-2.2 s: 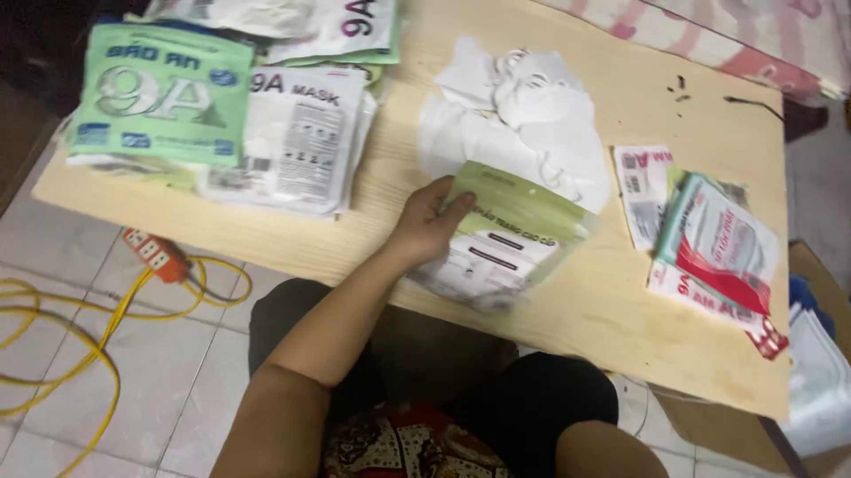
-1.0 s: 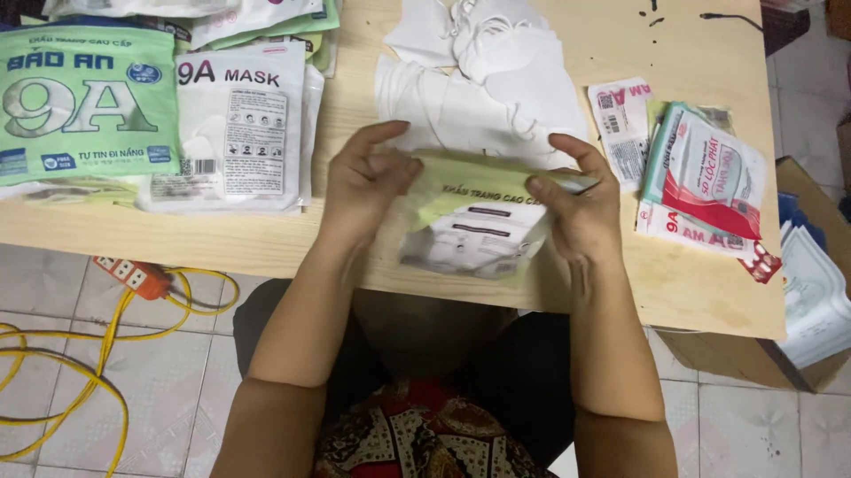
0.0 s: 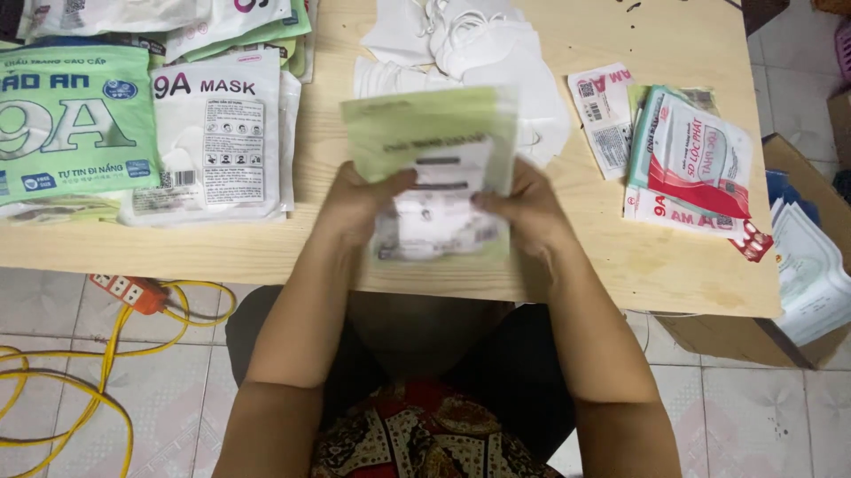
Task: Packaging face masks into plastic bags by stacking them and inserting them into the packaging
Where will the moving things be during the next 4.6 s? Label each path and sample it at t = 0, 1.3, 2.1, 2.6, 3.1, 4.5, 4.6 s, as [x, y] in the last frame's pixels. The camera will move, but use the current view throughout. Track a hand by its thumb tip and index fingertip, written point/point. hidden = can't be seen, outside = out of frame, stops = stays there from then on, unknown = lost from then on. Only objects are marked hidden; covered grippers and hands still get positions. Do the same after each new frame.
light green mask pouch: [432, 173] [439, 176] [155, 154] [206, 130] stops
left hand: [429, 186]/[419, 168] [382, 166]/[341, 110] [360, 233]/[339, 198] [409, 170]/[401, 145] [409, 177]/[407, 162] [407, 180]/[421, 181] [404, 175]/[419, 173]
right hand: [474, 189]/[493, 154] [468, 210]/[481, 187] [227, 134]/[258, 143] [563, 122]/[563, 115] [531, 113]/[578, 75] [492, 110]/[515, 57] [500, 93]/[500, 90]

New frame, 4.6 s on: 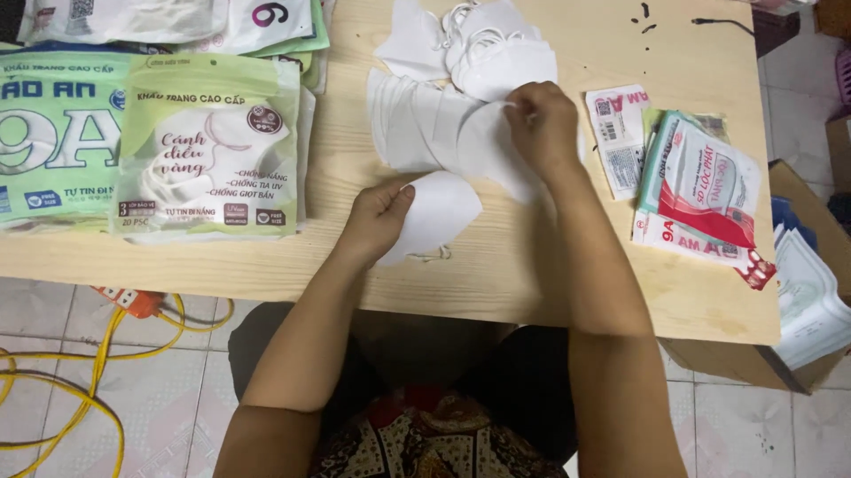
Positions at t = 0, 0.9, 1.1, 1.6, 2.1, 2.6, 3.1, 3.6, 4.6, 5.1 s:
stack of white masks: [431, 215] [437, 206] [437, 205] [437, 216] [429, 212] [452, 242] [435, 227] [434, 220] [453, 243] [438, 229]
white folded mask: [499, 146] [440, 204] [439, 205] [439, 215] [431, 210] hidden hidden hidden hidden hidden
white folded mask: hidden [536, 140] [536, 140] [535, 139] [535, 153] [456, 242] [438, 227] [437, 221] hidden hidden
white folded mask: hidden hidden hidden hidden hidden [536, 142] [536, 142] [529, 143] [457, 244] [441, 229]
left hand: [412, 191]/[427, 189] [395, 174]/[416, 173] [397, 173]/[415, 173] [411, 182]/[427, 183] [408, 180]/[420, 177] [435, 208]/[447, 208] [426, 201]/[438, 197] [421, 191]/[429, 188] [438, 209]/[453, 206] [429, 203]/[437, 197]
right hand: [512, 110]/[512, 107] [491, 175]/[496, 171] [557, 141]/[558, 141] [585, 152]/[590, 126] [572, 154]/[569, 145] [465, 215]/[466, 202] [507, 179]/[503, 165] [549, 171]/[543, 158] [463, 218]/[465, 204] [530, 175]/[525, 162]

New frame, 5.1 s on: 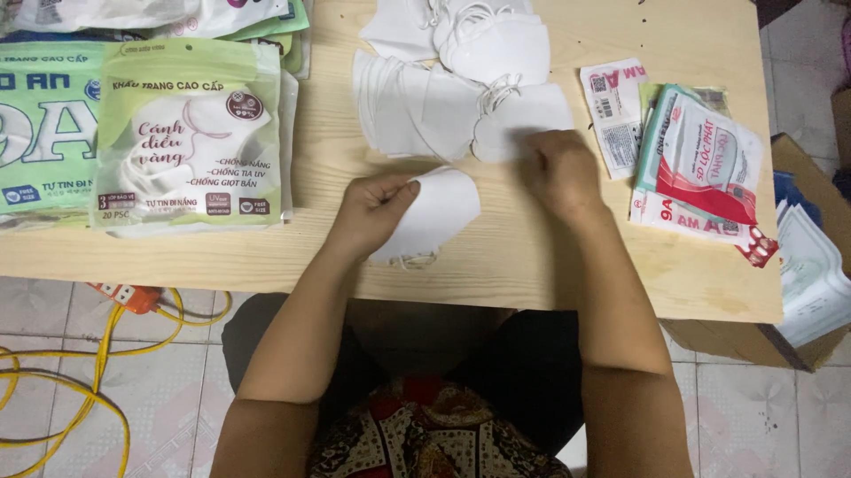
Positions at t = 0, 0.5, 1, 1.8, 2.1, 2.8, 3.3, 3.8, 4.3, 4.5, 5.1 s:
stack of white masks: [428, 212] [426, 208] [419, 205] [437, 235] [423, 212] [421, 211] [414, 208] [433, 229] [425, 218] [420, 208] [420, 211]
white folded mask: [525, 122] [525, 117] [538, 133] [437, 236] [425, 212] [422, 211] [415, 208] hidden hidden hidden hidden
white folded mask: hidden hidden hidden [524, 119] [524, 119] [519, 122] [532, 143] [434, 230] [425, 218] [421, 208] [420, 212]
left hand: [418, 186]/[426, 180] [412, 176]/[418, 174] [406, 177]/[413, 170] [431, 201]/[438, 191] [409, 184]/[415, 177] [409, 181]/[413, 175] [402, 178]/[409, 172] [426, 197]/[433, 188] [422, 191]/[428, 184] [404, 181]/[407, 174] [409, 182]/[413, 175]
right hand: [523, 155]/[518, 141] [549, 153]/[540, 143] [594, 116]/[583, 113] [439, 199]/[442, 189] [522, 153]/[520, 141] [549, 151]/[538, 143] [581, 121]/[573, 119] [448, 201]/[448, 187] [480, 166]/[479, 159] [545, 163]/[534, 141] [557, 132]/[547, 121]

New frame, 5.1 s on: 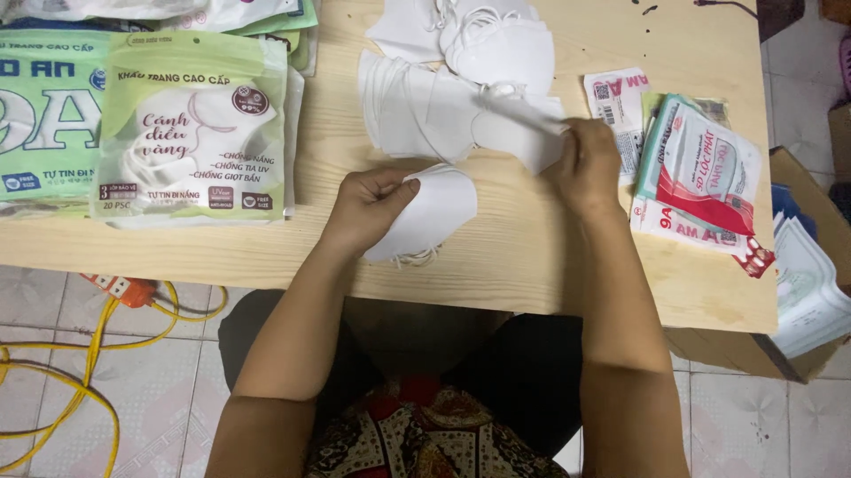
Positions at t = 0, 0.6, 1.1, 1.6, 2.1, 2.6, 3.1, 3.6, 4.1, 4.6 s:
stack of white masks: [425, 212] [440, 227] [437, 232] [426, 217] [422, 216] [421, 213] [439, 230] [432, 225] [428, 220] [426, 220]
white folded mask: [524, 119] [450, 227] [438, 232] [427, 217] [423, 216] [420, 214] hidden hidden hidden hidden
white folded mask: hidden [524, 131] [524, 131] [522, 126] [537, 147] [479, 253] [442, 231] [430, 225] [425, 219] [424, 220]
white folded mask: hidden hidden hidden hidden [506, 63] [506, 63] [506, 63] [506, 63] [508, 54] [562, 80]
left hand: [416, 182]/[419, 176] [427, 192]/[434, 181] [433, 202]/[438, 188] [423, 191]/[425, 179] [421, 182]/[422, 172] [417, 180]/[420, 169] [433, 197]/[437, 186] [430, 193]/[432, 180] [423, 193]/[428, 179] [419, 189]/[431, 179]
right hand: [562, 139]/[553, 127] [463, 199]/[464, 184] [452, 198]/[456, 187] [534, 170]/[527, 154] [577, 130]/[590, 106] [503, 212]/[510, 190] [453, 200]/[456, 185] [493, 131]/[492, 126] [523, 107]/[519, 91] [619, 76]/[619, 74]

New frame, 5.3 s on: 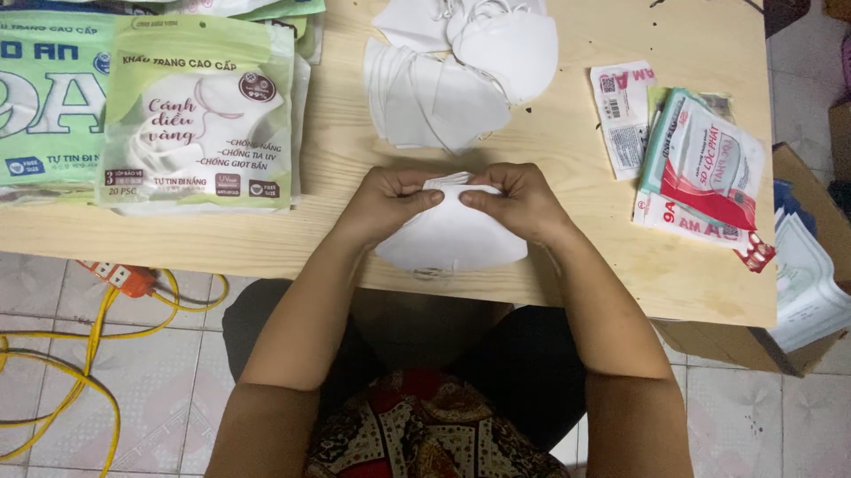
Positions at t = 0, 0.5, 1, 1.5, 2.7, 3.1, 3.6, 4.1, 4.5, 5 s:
stack of white masks: [449, 226] [436, 195] [469, 189] [468, 205] [469, 180] [446, 210] [435, 214] stops
white folded mask: [452, 228] [437, 192] hidden hidden hidden hidden hidden hidden hidden hidden
left hand: [449, 197]/[451, 178] [408, 157]/[407, 145] [415, 150]/[441, 152] [433, 156]/[442, 156] [453, 177]/[410, 127] [408, 162]/[429, 151] [412, 150]/[437, 164] [410, 149]/[443, 166] [413, 147]/[447, 159] [416, 149]/[440, 156]
right hand: [462, 198]/[464, 189] [479, 223]/[455, 180] [477, 218]/[477, 197] [482, 209]/[484, 193] [490, 192]/[500, 173] [439, 226]/[449, 206] [463, 221]/[450, 196] [462, 219]/[451, 198] [469, 216]/[461, 180] [455, 229]/[449, 197]

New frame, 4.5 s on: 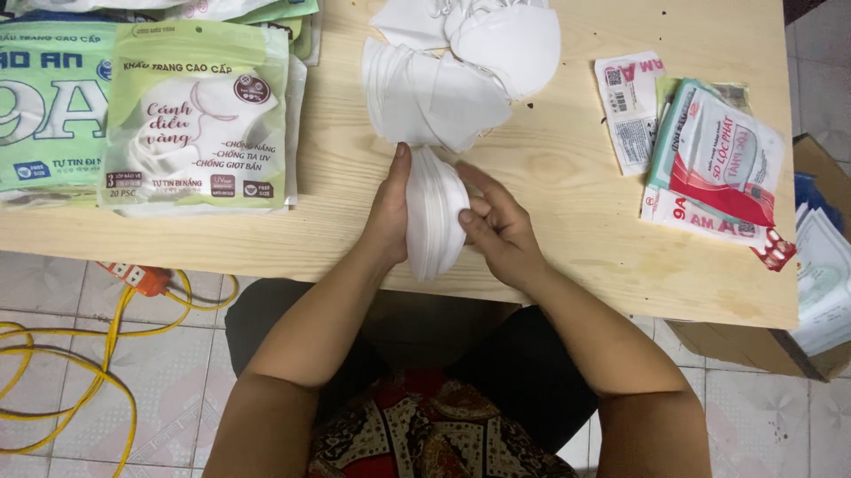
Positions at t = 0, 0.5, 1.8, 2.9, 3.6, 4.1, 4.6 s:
right hand: [465, 212]/[458, 176] [451, 225]/[445, 193] [460, 224]/[454, 191] [467, 219]/[459, 181] [454, 232]/[454, 191] [465, 219]/[457, 180] [455, 224]/[451, 188]

